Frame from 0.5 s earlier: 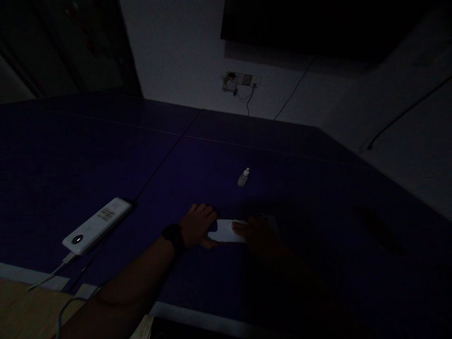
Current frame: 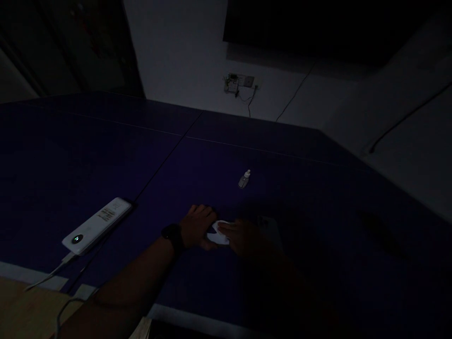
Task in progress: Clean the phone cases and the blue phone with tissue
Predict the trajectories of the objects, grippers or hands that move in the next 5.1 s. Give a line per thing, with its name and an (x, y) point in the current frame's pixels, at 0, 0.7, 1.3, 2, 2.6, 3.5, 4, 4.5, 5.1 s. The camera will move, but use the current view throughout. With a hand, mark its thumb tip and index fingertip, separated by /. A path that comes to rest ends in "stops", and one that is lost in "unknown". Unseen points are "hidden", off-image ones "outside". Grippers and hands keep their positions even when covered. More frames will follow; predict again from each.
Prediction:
white tissue: (222, 230) (224, 228) (227, 231) (218, 237) (226, 236) (235, 236) (233, 235) (229, 234) (227, 230)
right hand: (232, 239)/(218, 232) (232, 234)/(220, 233) (231, 236)/(221, 239) (220, 243)/(209, 243) unknown

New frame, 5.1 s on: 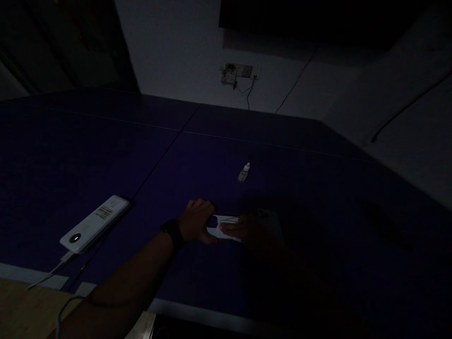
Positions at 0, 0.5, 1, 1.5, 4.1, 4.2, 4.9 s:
white tissue: (227, 224) (230, 222) (236, 226) hidden hidden hidden (242, 219)

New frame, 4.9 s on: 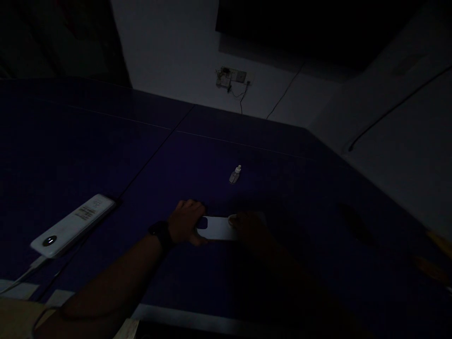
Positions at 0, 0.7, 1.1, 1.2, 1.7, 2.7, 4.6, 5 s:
white phone case: (220, 228) (219, 229) (219, 228) (218, 229) (218, 229) (219, 229) (215, 240) (213, 226)
white tissue: (232, 220) (232, 233) (230, 236) (227, 236) (223, 237) (231, 236) (212, 219) (221, 219)
left hand: (202, 248)/(203, 219) (203, 248)/(203, 220) (202, 247)/(203, 220) (201, 248)/(203, 220) (201, 248)/(203, 220) (202, 246)/(203, 219) (201, 268)/(212, 205) (197, 232)/(210, 202)
right hand: (236, 227)/(230, 225) (232, 237)/(230, 239) (227, 238)/(226, 243) (227, 239)/(226, 243) (223, 238)/(223, 240) (226, 236)/(226, 237) (211, 220)/(205, 221) (220, 222)/(212, 219)

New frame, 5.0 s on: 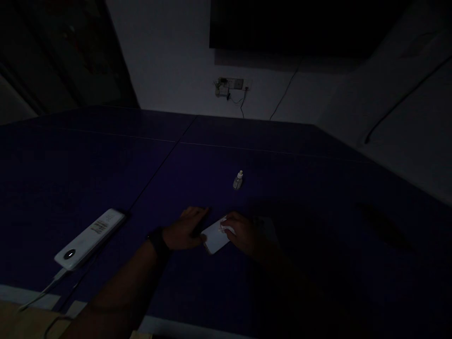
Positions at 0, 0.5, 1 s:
white phone case: (218, 234) (224, 240) (220, 247)
white tissue: (227, 227) (234, 235) (227, 239)
left hand: (203, 241)/(214, 210) (219, 236)/(222, 234) (215, 232)/(212, 232)
right hand: (226, 230)/(218, 227) (238, 237)/(230, 240) (230, 241)/(221, 241)

